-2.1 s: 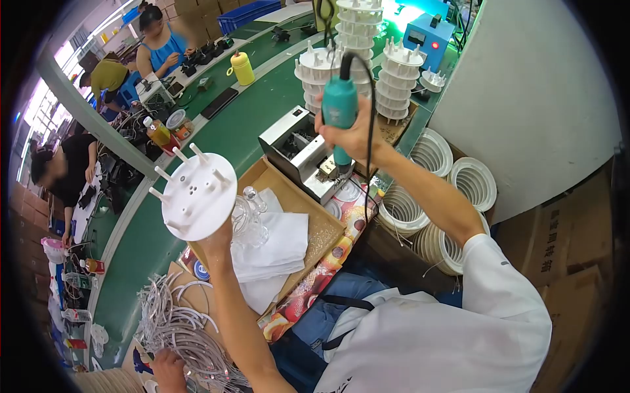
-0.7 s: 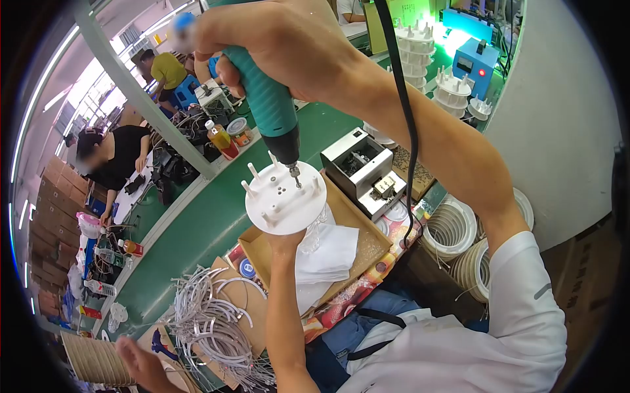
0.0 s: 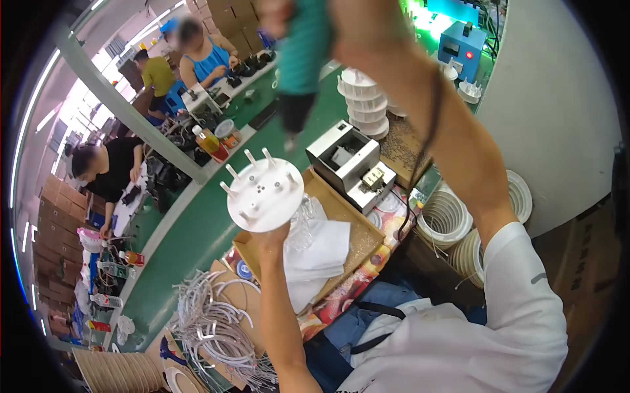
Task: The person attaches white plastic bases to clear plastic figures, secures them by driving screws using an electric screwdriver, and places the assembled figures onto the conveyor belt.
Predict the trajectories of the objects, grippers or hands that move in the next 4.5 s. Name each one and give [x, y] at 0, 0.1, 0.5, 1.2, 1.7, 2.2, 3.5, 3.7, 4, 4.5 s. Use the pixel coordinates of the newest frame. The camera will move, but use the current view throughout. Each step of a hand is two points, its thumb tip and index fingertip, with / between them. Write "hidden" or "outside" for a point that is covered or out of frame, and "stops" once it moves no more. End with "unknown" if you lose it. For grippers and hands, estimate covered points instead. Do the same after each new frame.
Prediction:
teal electric screwdriver: [303, 54] [368, 73] [393, 132] [396, 88] [246, 103] [259, 105] [204, 88] [236, 62] [451, 111] [382, 176]
clear plastic figure with white base: [269, 198] [267, 198] [265, 203] [271, 201] [295, 195] [288, 196] [283, 196] [286, 193] [239, 162] [204, 202]
left hand: [286, 197]/[255, 180] [286, 197]/[258, 181] [284, 202]/[262, 186] [289, 200]/[267, 184] [314, 201]/[273, 176] [303, 202]/[278, 179] [300, 197]/[283, 178] [304, 196]/[284, 175] [259, 158]/[229, 140] [218, 175]/[213, 168]
right hand: outside [342, 38]/[329, 17] [371, 148]/[373, 119] [367, 95]/[360, 60] [173, 11]/[180, 27] [200, 18]/[207, 26] [154, 83]/[156, 62] [193, 44]/[203, 39] [429, 132]/[421, 68] [353, 215]/[338, 161]

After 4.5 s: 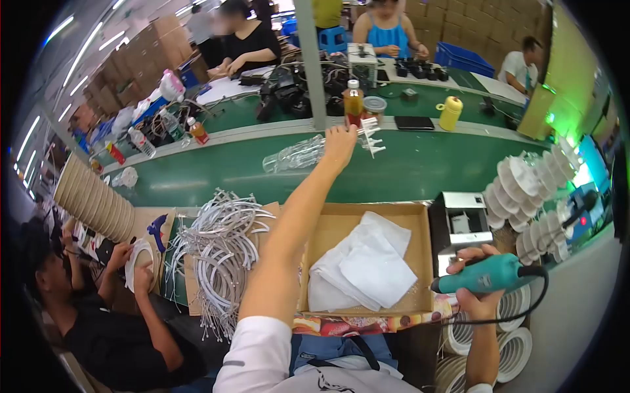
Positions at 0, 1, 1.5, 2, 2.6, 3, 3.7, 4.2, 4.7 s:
teal electric screwdriver: [487, 275] [476, 241] [491, 232] stops
clear plastic figure with white base: [317, 150] [293, 161] stops
left hand: [347, 139]/[349, 130] [335, 194]/[327, 197] stops
right hand: [457, 293]/[484, 243] [477, 263]/[459, 207] [471, 178]/[458, 171] [450, 195]/[453, 183] [444, 201]/[450, 193] stops

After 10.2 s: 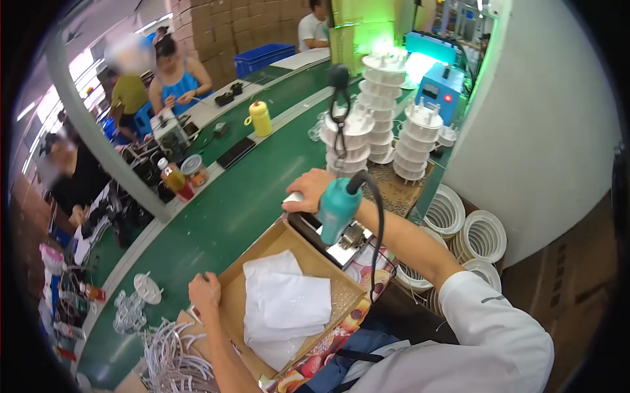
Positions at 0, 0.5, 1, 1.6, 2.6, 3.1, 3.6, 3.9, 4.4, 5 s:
right hand: [288, 206]/[294, 193] [289, 207]/[297, 194] [299, 205]/[302, 196] [298, 205]/[304, 197] [530, 349]/[536, 351] [589, 266]/[603, 250] [571, 309]/[580, 313] [556, 309]/[563, 311] [542, 308]/[551, 307] [536, 320]/[548, 323]

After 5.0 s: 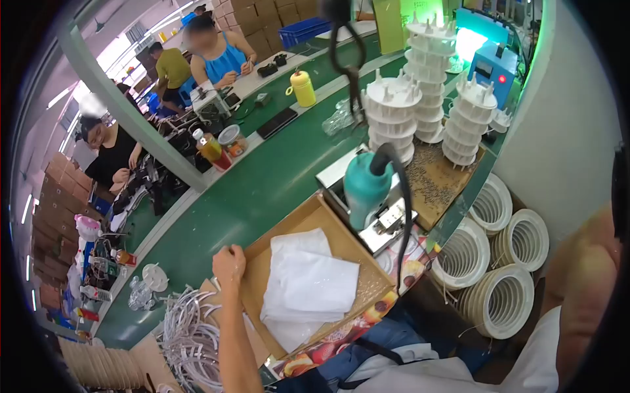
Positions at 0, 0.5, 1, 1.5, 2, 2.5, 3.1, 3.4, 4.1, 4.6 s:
clear plastic figure: [343, 118] [343, 118] [343, 118] [343, 118] [340, 118] [298, 122] [162, 267] [191, 311] [244, 310] [255, 312]
left hand: [234, 244]/[233, 253] [235, 244]/[234, 253] [233, 245]/[232, 254] [271, 180]/[263, 175] [322, 149]/[305, 132] [289, 138]/[270, 123] [169, 288]/[124, 278] [209, 337]/[153, 340] [243, 364]/[171, 373] [260, 373]/[197, 392]

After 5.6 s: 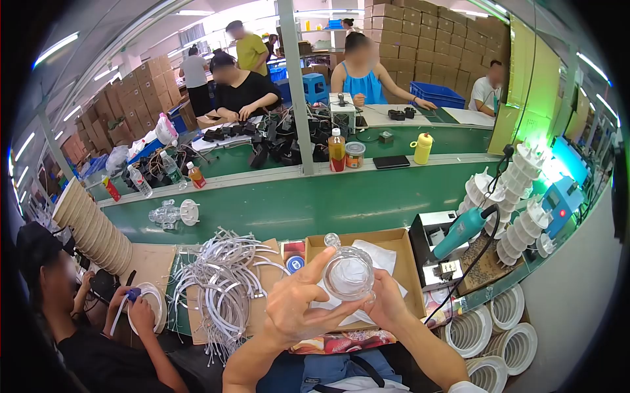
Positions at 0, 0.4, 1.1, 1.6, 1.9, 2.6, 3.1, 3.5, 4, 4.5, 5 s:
clear plastic figure: [348, 271] [346, 271] [340, 277] [347, 286] [353, 294] [362, 298] [315, 281] [321, 272] [353, 265] [355, 270] [401, 302]
white round plastic base: [537, 213] [537, 213] [537, 213] [537, 213] [537, 213] [537, 213] [537, 213] [537, 213] [537, 214] [542, 206] [500, 328]
left hand: [364, 299]/[322, 291] [360, 299]/[318, 289] [292, 329]/[253, 291] [304, 332]/[292, 299] [310, 342]/[297, 310] [327, 349]/[318, 319] [323, 297]/[302, 265] [352, 286]/[329, 253] [355, 270]/[344, 243] [372, 267]/[362, 254] [425, 308]/[427, 303]
right hand: [371, 269]/[352, 266] [371, 270]/[352, 268] [393, 245]/[366, 252] [381, 243]/[367, 246] [385, 255]/[375, 258] [384, 260]/[378, 253] [335, 297]/[337, 279] [358, 297]/[377, 249] [545, 217]/[551, 215] [544, 212]/[545, 210] [532, 333]/[520, 327]

